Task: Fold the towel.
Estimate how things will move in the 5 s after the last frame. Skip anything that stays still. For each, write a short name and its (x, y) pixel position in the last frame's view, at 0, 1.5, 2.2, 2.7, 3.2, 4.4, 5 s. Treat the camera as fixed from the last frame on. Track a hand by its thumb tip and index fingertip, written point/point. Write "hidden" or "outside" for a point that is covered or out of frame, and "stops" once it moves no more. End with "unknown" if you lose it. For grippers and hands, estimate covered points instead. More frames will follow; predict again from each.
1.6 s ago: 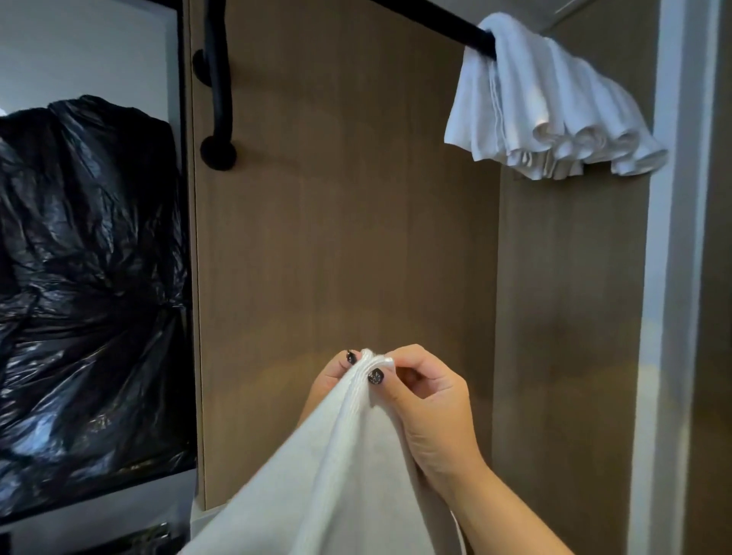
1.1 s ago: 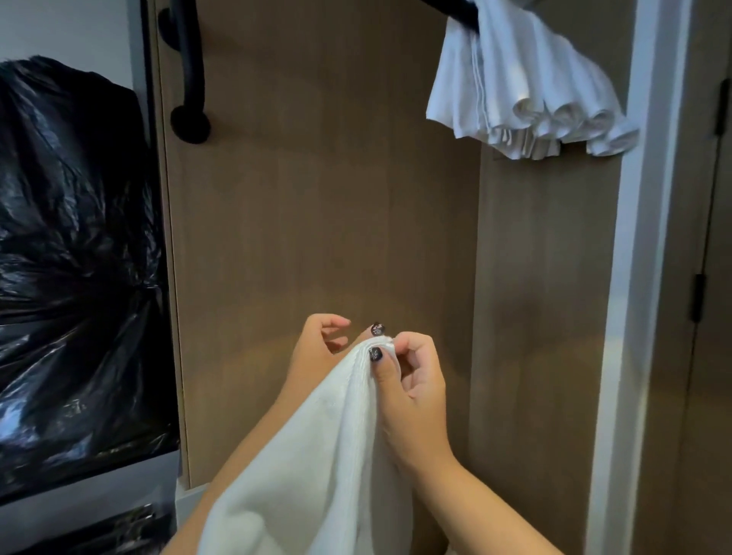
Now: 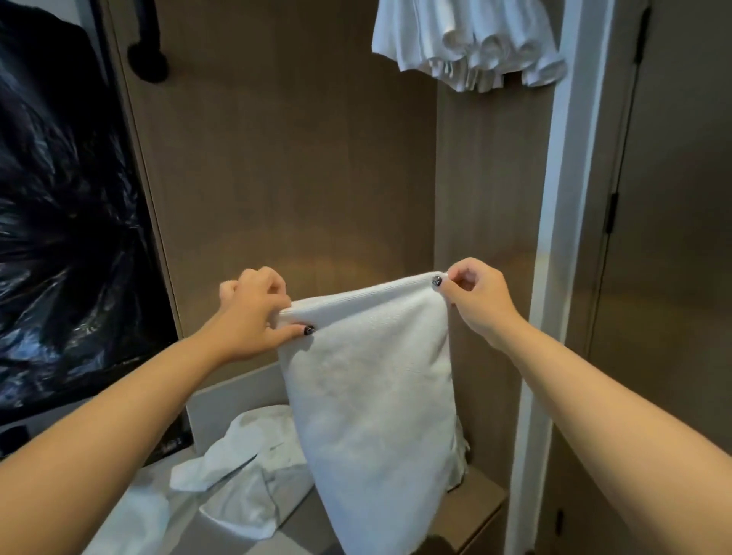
white towel: (372, 406) outside (263, 523) (269, 518) (266, 525) (250, 506) (247, 511)
left hand: (309, 323)/(285, 324) (106, 475)/(71, 486) (225, 439)/(216, 423) (251, 461)/(247, 439) (254, 468)/(246, 446) outside/(230, 542) outside
right hand: (437, 280)/(444, 284) (250, 439)/(252, 434) (292, 411)/(288, 413) (296, 464)/(308, 457) (320, 550)/outside (268, 524)/(293, 482) outside

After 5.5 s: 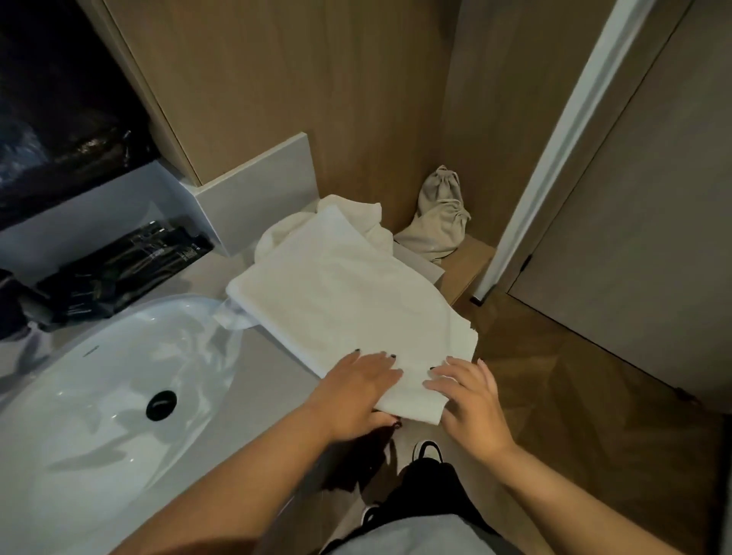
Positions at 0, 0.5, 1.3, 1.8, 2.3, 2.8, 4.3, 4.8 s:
white towel: (357, 309) (362, 299) (307, 218) (329, 313) (321, 291) (316, 302) (309, 293) (282, 269)
left hand: (396, 416)/(399, 368) (271, 317)/(281, 277) (198, 205)/(160, 175) (241, 402)/(227, 395) (205, 303)/(195, 307) (208, 319)/(215, 341) (219, 299)/(229, 337) (228, 261)/(202, 258)
right hand: (440, 414)/(427, 391) (464, 369)/(454, 347) (435, 157)/(444, 135) (446, 316)/(453, 312) (420, 243)/(417, 237) (390, 241)/(403, 253) (340, 259)/(354, 228) (316, 256)/(305, 208)

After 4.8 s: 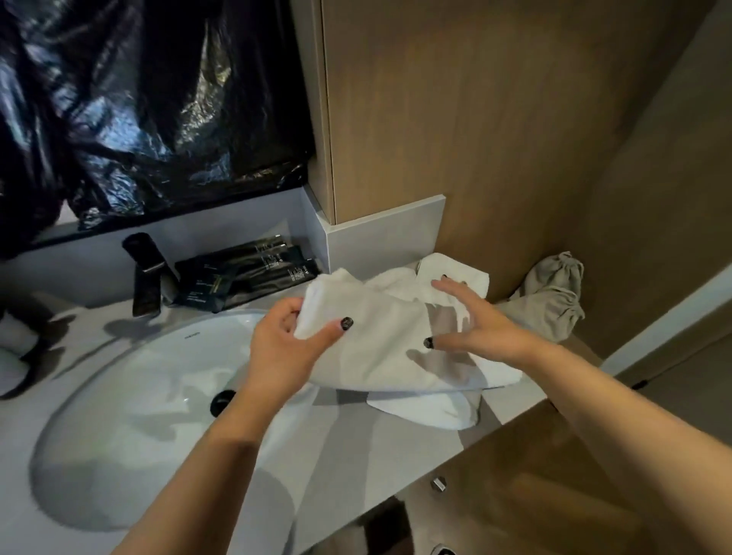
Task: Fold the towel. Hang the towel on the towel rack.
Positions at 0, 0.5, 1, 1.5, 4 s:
white towel: (389, 343) (558, 306) outside hidden hidden
left hand: (344, 323)/(320, 309) (618, 77)/(495, 45) outside unknown
right hand: (426, 340)/(428, 282) (583, 252)/(565, 201) outside unknown

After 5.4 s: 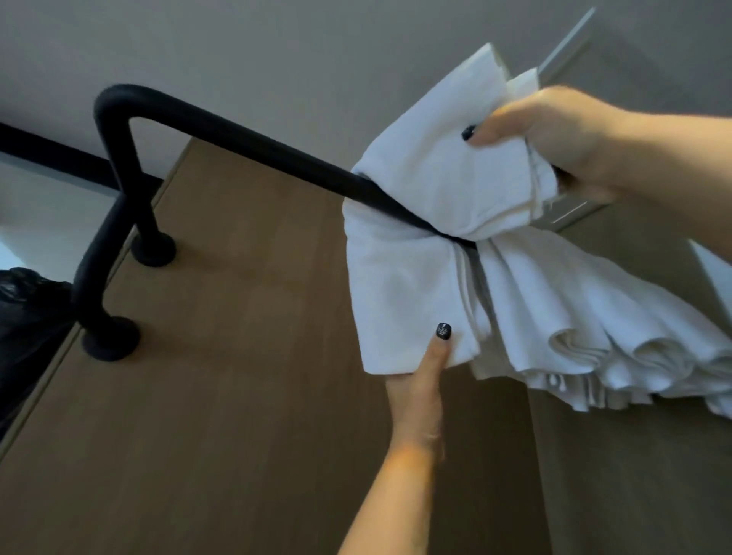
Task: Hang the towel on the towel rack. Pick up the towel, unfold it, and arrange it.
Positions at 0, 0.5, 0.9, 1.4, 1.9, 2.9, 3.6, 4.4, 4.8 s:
white towel: (426, 223) (383, 250) (397, 240) (404, 242) (409, 244) (420, 228) (461, 199) hidden hidden
left hand: (455, 328)/(421, 312) (399, 328)/(377, 307) (394, 306)/(375, 293) (384, 275)/(340, 283) (413, 236)/(370, 262) (418, 219)/(336, 225) (387, 369)/(295, 272) unknown
right hand: (470, 150)/(464, 146) (446, 268)/(431, 231) (389, 372)/(380, 284) (439, 274)/(443, 297) (412, 271)/(399, 281) (453, 267)/(436, 315) (488, 498)/(493, 411) unknown

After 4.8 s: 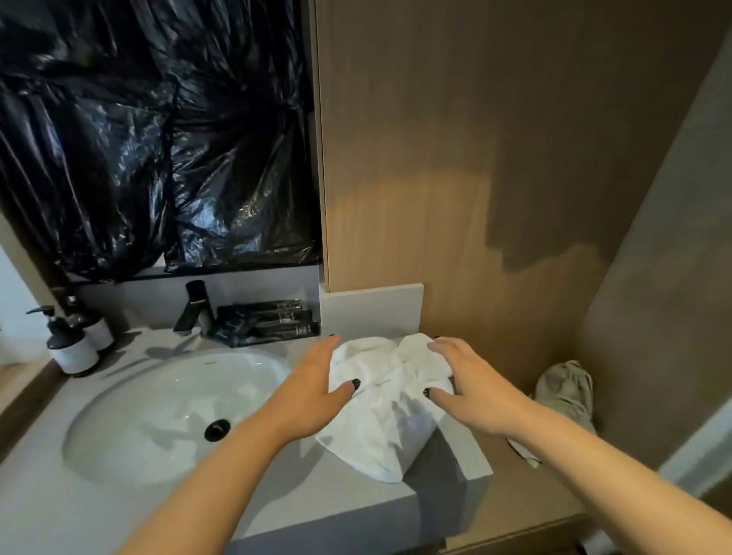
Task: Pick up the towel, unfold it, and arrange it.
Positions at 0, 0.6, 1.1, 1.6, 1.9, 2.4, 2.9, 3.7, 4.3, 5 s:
white towel: (383, 400) (381, 383) (382, 394) (354, 418) (297, 446) (343, 496) outside outside outside outside
left hand: (357, 378)/(340, 329) (363, 435)/(359, 407) (330, 448)/(351, 421) (295, 515)/(308, 472) (279, 506)/(283, 483) (288, 456)/(292, 465) (445, 488)/(452, 507) (366, 484)/(375, 517) outside (357, 513)/(347, 512)
right hand: (422, 387)/(423, 339) (407, 426)/(404, 412) (378, 459)/(379, 427) (344, 478)/(322, 455) (320, 462)/(308, 438) (417, 458)/(402, 447) (473, 551)/outside outside (466, 532)/outside outside

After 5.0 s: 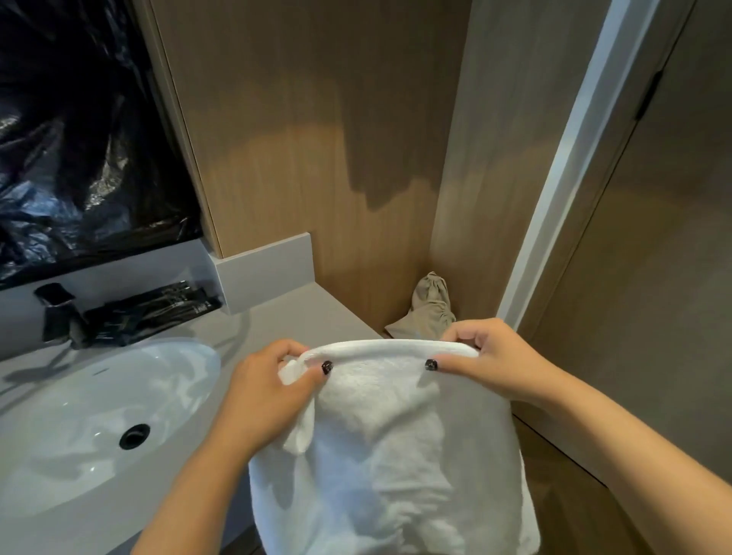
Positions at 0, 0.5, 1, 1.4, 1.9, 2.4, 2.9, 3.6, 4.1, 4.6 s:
white towel: (395, 452) (392, 438) (341, 427) (377, 439) (347, 423) (387, 421) (339, 420) (341, 449) (335, 449) (352, 450)
left hand: (323, 364)/(316, 365) (372, 381)/(381, 352) (263, 363)/(262, 370) (347, 377)/(345, 377) (265, 348)/(264, 359) (290, 346)/(287, 324) (301, 349)/(302, 343) (318, 357)/(322, 337) (324, 365)/(319, 356) (335, 387)/(336, 385)
right hand: (426, 359)/(437, 366) (377, 371)/(370, 368) (394, 350)/(409, 355) (355, 375)/(351, 367) (430, 349)/(435, 355) (412, 346)/(389, 339) (374, 355)/(391, 359) (351, 364)/(342, 364) (346, 352)/(343, 337) (347, 349)/(354, 350)

